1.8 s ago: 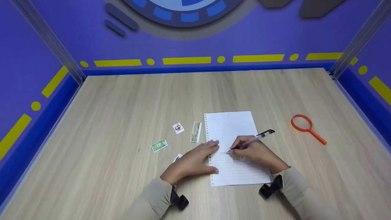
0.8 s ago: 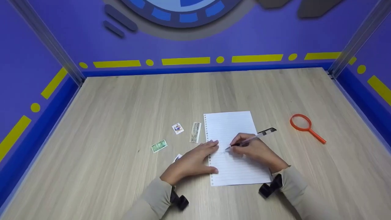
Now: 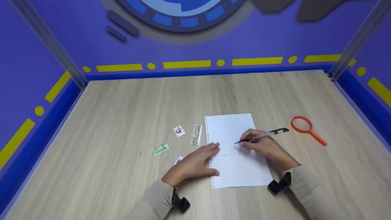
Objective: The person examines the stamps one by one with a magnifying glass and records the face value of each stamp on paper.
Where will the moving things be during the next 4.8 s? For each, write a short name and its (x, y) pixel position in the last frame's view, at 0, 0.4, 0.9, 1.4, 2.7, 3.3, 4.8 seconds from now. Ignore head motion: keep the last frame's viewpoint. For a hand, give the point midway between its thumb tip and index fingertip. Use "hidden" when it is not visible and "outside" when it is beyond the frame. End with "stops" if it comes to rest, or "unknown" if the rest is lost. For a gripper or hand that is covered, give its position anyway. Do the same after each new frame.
clear pen with black cap: (261, 136) (272, 133) (285, 129) (290, 129) (281, 145) (271, 149) (270, 149)
right hand: (242, 145) (252, 140) (264, 136) (269, 134) (273, 135) (271, 136) (275, 134)

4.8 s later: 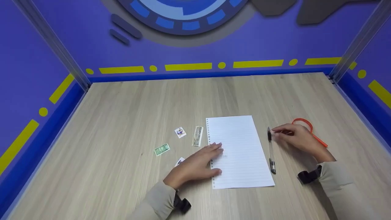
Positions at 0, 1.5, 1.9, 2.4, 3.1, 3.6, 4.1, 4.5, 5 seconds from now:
left hand: (223, 162) (196, 149) (177, 145) (165, 146) (161, 149) stops
right hand: (276, 135) (301, 130) (307, 132) (312, 134) (313, 136) stops

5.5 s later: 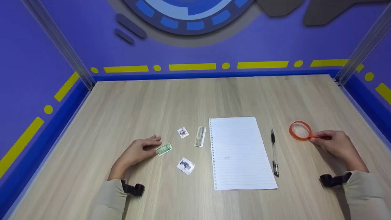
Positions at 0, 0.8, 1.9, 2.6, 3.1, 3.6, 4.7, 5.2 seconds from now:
orange magnifying glass: (309, 135) (301, 130) (268, 119) (237, 118) (215, 123) (196, 130) (171, 146) (171, 148)
right hand: (312, 140) (303, 135) (272, 124) (242, 123) (220, 128) (201, 135) (176, 150) (176, 151)

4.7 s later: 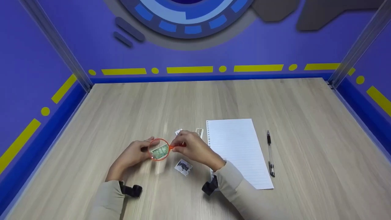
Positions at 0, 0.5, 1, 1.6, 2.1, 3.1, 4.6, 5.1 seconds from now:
orange magnifying glass: (169, 147) (169, 150) (169, 150) (173, 145) (187, 133) (229, 120) (297, 130) (300, 134)
right hand: (174, 151) (173, 153) (175, 153) (178, 148) (191, 138) (233, 126) (300, 135) (302, 139)

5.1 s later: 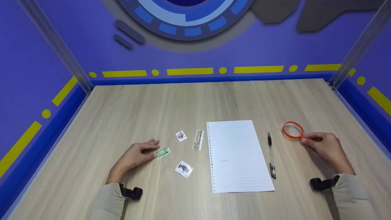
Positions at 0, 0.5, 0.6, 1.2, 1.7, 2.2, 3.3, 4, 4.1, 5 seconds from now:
left hand: (161, 153) (161, 153) (161, 153) (161, 153) (161, 150) (177, 147) (218, 160) (220, 167) stops
right hand: (303, 141) (302, 142) (302, 142) (302, 142) (306, 138) (300, 133) (277, 139) (270, 144) (270, 144) (273, 149)

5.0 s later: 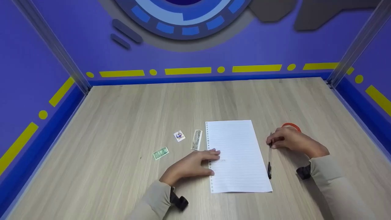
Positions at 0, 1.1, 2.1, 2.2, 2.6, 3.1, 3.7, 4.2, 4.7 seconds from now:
clear pen with black cap: (270, 157) (266, 154) (265, 123) (264, 124) (266, 125) (266, 130) (261, 135) (258, 137) (257, 144)
right hand: (271, 148) (276, 150) (273, 137) (270, 137) (264, 139) (255, 143) (247, 148) (242, 151) (241, 156)

